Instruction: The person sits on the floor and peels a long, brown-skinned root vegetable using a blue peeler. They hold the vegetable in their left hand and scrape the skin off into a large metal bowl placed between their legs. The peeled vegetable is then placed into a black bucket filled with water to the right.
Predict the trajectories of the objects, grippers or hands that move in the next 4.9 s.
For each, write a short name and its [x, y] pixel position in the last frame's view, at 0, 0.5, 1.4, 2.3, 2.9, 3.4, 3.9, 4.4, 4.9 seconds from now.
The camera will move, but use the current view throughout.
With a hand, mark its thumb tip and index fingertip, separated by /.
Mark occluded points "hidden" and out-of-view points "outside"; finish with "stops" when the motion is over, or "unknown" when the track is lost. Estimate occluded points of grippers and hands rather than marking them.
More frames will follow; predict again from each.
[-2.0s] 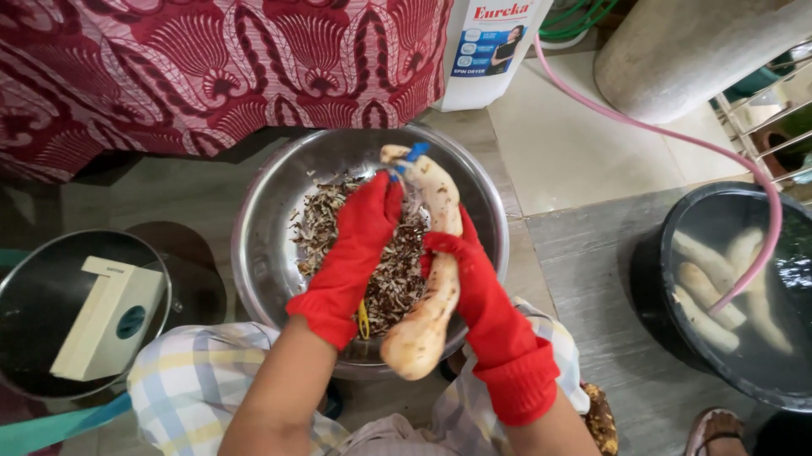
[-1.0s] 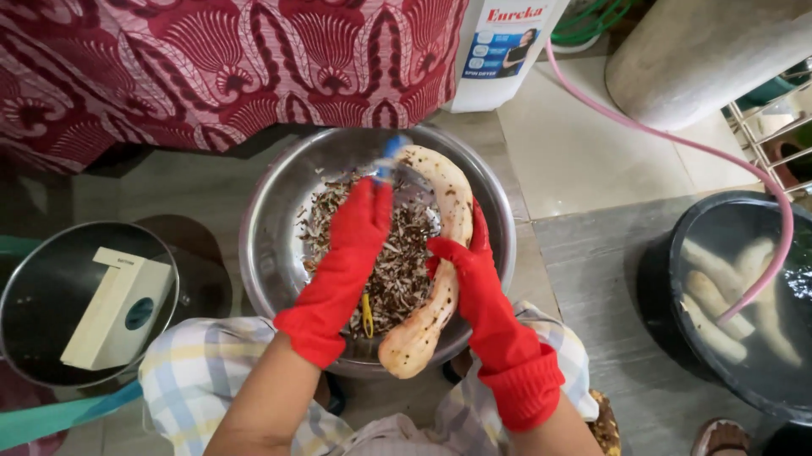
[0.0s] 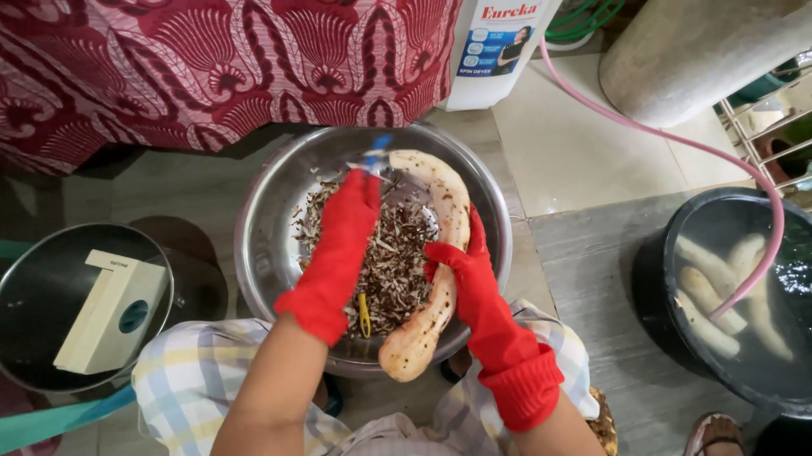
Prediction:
long curved root vegetable: [450, 253] [447, 257] [446, 256] [432, 257] [441, 249] [448, 255] [449, 258] [457, 243] [442, 249]
blue peeler: [369, 165] [373, 169] [416, 236] [390, 193] [361, 186] [397, 190] [381, 179] [373, 190] [359, 200]
left hand: [382, 181]/[374, 189] [388, 189]/[381, 199] [414, 253]/[409, 232] [398, 209]/[386, 202] [371, 205]/[369, 210] [402, 207]/[395, 209] [392, 193]/[384, 198] [387, 205]/[386, 200] [375, 216]/[364, 218]
right hand: [421, 247]/[463, 203] [418, 250]/[462, 198] [411, 270]/[431, 209] [394, 273]/[424, 207] [414, 254]/[435, 202] [471, 213]/[433, 241] [474, 209]/[440, 245] [477, 207]/[441, 236] [474, 208]/[427, 238]

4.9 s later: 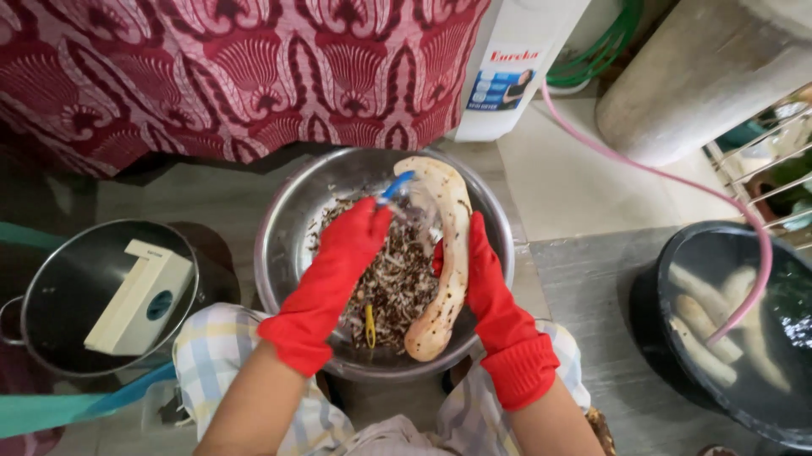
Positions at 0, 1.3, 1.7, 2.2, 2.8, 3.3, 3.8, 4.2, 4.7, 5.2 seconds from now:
long curved root vegetable: [454, 247] [481, 201] [520, 204] [451, 185] [410, 193] [440, 215] [443, 207] [454, 224] [470, 223] [491, 218]
blue peeler: [382, 200] [375, 171] [364, 175] [367, 173] [372, 162] [400, 169] [418, 189] [404, 171] [404, 176] [449, 237]
left hand: [396, 214]/[385, 218] [389, 171]/[385, 162] [378, 153]/[379, 157] [391, 153]/[404, 163] [415, 163]/[401, 161] [410, 172]/[405, 166] [421, 195]/[414, 209] [406, 179]/[409, 184] [408, 182]/[408, 183] [451, 242]/[457, 234]
right hand: [484, 209]/[441, 237] [495, 172]/[483, 170] [596, 195]/[567, 159] [525, 177]/[502, 169] [391, 233]/[411, 191] [418, 210]/[430, 197] [414, 202]/[426, 191] [445, 207]/[442, 199] [488, 167]/[456, 185] [523, 165]/[474, 149]

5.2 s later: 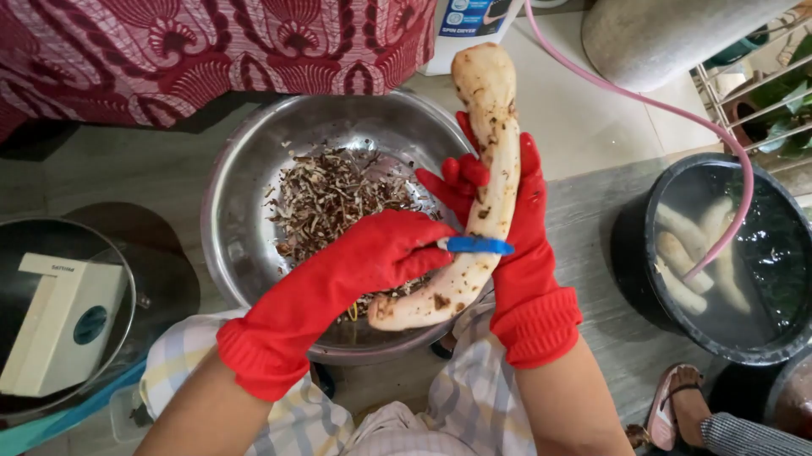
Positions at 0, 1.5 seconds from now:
long curved root vegetable: [492, 209] [477, 217]
blue peeler: [444, 243] [450, 207]
left hand: [449, 252]/[452, 235] [477, 247]/[480, 198]
right hand: [532, 139]/[468, 119] [507, 144]/[472, 122]

